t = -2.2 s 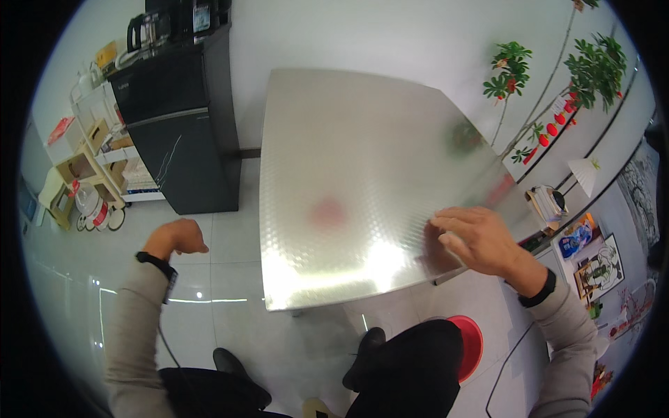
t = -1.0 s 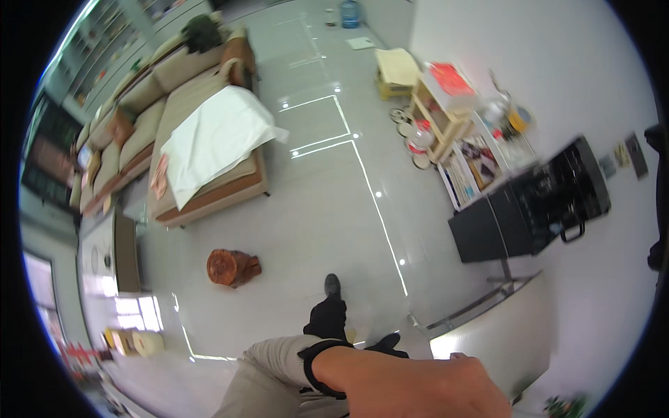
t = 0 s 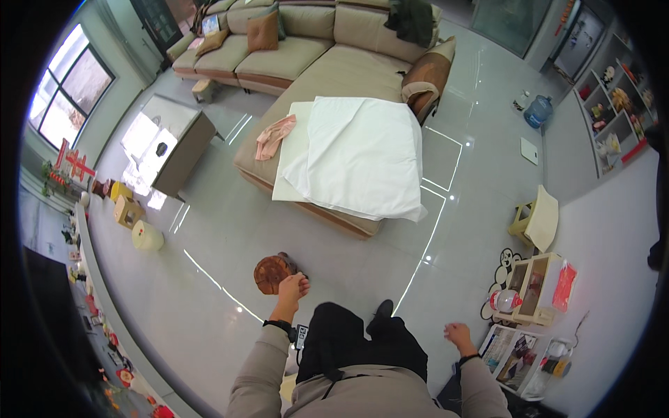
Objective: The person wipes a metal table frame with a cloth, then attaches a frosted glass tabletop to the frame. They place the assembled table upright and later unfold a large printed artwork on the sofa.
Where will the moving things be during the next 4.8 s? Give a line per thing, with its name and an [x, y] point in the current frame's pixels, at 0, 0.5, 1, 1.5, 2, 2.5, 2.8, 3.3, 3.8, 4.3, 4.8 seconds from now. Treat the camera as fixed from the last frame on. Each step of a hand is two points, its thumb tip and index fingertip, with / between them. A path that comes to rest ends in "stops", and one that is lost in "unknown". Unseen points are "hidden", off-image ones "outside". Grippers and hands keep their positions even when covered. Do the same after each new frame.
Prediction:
white cloth sheet: [361, 157] [361, 157] [361, 157] [354, 151] [369, 136] [389, 108] [387, 103] [379, 90] [299, 107] stops
large calligraphy poster board: [296, 146] [296, 146] [296, 146] [296, 146] [296, 146] [347, 161] [332, 147] [265, 117] [192, 94] [332, 126] [334, 156]
left hand: [300, 273]/[303, 278] [306, 221]/[306, 226] [304, 202]/[301, 207] [300, 197]/[295, 201] [340, 169]/[336, 167] [296, 202]/[298, 210] [290, 190]/[289, 195] [209, 142]/[208, 142] [149, 159]/[139, 173] [380, 178]/[382, 172] [360, 206]/[353, 184]
right hand: [446, 326]/[445, 329] [380, 244]/[382, 243] [335, 211]/[338, 209] [342, 209]/[345, 206] [393, 140]/[393, 146] [400, 79]/[400, 78] [402, 74]/[401, 73] [400, 56]/[399, 56] [319, 130]/[322, 122] [416, 112]/[400, 125] [422, 174]/[417, 169]

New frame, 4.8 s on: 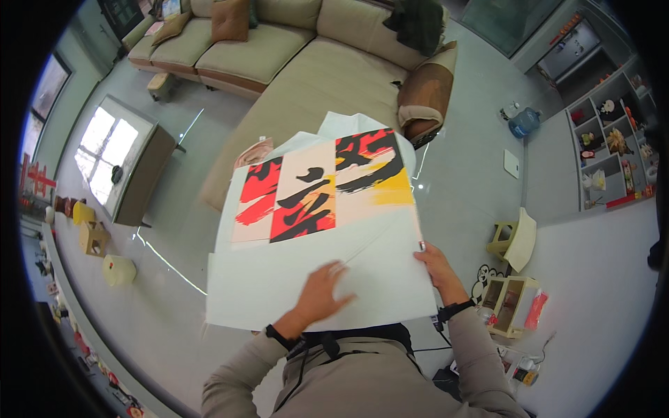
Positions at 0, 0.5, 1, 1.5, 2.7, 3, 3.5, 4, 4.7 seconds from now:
large calligraphy poster board: [319, 230] [338, 232] [348, 231] [345, 230] [338, 248] [360, 262] [406, 281] [407, 245] [409, 221]
left hand: [351, 296]/[343, 271] [320, 257]/[307, 234] [344, 275]/[339, 252] [367, 256]/[360, 251] [273, 251]/[263, 243] [257, 274]/[250, 273] [291, 263]/[296, 267] [284, 215]/[287, 211] [269, 182]/[274, 173]
right hand: [415, 254]/[409, 242] [417, 281]/[413, 263] [390, 322]/[391, 297] [363, 324]/[370, 300] [413, 310]/[410, 303] [457, 324]/[453, 315] [515, 378]/[519, 356] [493, 362]/[496, 352] [469, 342]/[466, 334]

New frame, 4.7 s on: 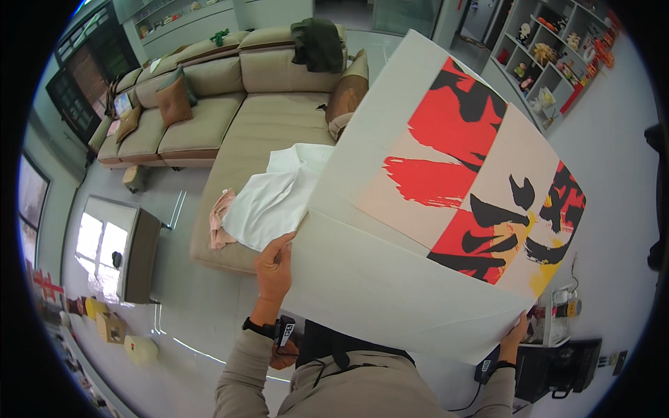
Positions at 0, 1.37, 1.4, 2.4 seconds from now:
large calligraphy poster board: [444, 230] [447, 223] [447, 224] [480, 200]
left hand: [289, 248]/[290, 236] [297, 227]/[297, 220] [296, 224]/[295, 220] [359, 171]/[330, 141]
right hand: [526, 311]/[520, 304] [519, 315]/[513, 307] [520, 315]/[514, 307] [536, 327]/[533, 314]

